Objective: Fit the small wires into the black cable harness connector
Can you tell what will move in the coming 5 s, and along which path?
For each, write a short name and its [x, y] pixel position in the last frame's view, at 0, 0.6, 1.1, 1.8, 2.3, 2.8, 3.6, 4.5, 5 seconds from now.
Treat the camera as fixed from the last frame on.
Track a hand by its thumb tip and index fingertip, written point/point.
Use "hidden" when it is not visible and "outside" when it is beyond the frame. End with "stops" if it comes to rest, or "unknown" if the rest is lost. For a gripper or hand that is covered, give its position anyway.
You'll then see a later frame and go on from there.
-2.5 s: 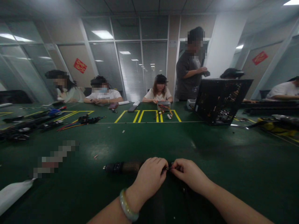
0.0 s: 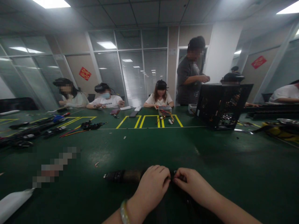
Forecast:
left hand: [168, 180]/[170, 180] [167, 179]/[170, 179] [168, 179]/[170, 178] [168, 180]/[170, 179] [170, 182]/[171, 180] [172, 189]/[172, 186] [170, 185]/[171, 183] [169, 177]/[170, 176] [169, 177]/[171, 176]
right hand: [176, 180]/[176, 183] [176, 179]/[176, 182] [176, 179]/[176, 182] [175, 179]/[175, 182] [175, 180]/[175, 181] [178, 187]/[178, 188] [177, 182]/[176, 183] [175, 177]/[175, 178] [174, 176]/[174, 178]

